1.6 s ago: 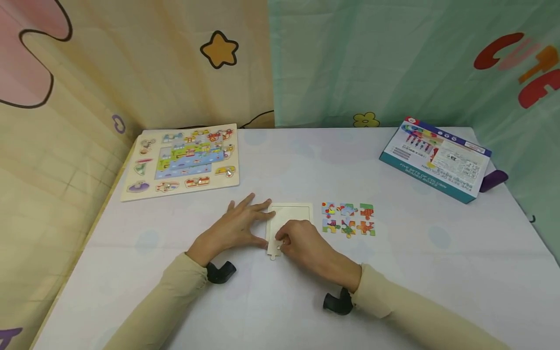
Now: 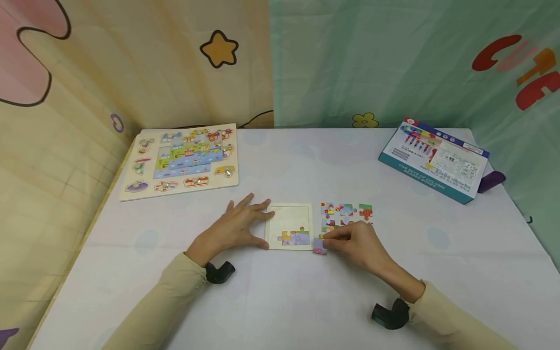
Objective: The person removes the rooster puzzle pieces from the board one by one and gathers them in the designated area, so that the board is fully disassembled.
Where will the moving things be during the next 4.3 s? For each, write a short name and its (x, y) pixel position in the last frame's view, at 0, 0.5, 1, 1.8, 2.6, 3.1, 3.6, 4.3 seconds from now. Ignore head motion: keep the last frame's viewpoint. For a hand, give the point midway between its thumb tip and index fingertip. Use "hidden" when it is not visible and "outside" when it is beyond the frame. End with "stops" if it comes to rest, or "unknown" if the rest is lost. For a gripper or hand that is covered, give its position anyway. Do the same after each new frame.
yellow and purple puzzle piece: (286, 238) (286, 238) (286, 238) (286, 238) (286, 238) (286, 238) (303, 238) (348, 247)
right hand: (323, 244) (331, 246) (333, 245) (321, 241) (294, 239) (294, 238) (312, 237) (357, 245)

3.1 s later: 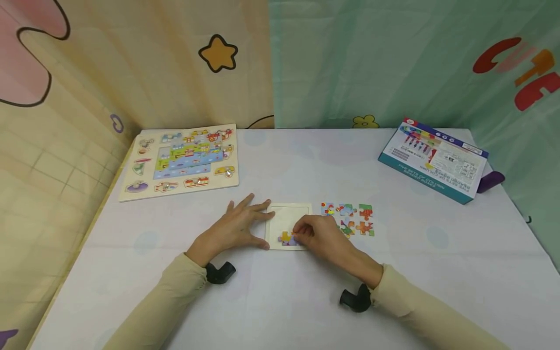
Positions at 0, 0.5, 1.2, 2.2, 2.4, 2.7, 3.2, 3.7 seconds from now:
yellow and purple puzzle piece: (286, 238) (304, 238) (348, 247) hidden hidden hidden hidden hidden
purple and green corner puzzle piece: (303, 238) (303, 238) (303, 238) (303, 238) (303, 238) (303, 238) (303, 238) (339, 243)
right hand: (294, 238) (312, 237) (358, 245) (329, 238) (313, 236) (302, 234) (304, 233) (341, 236)

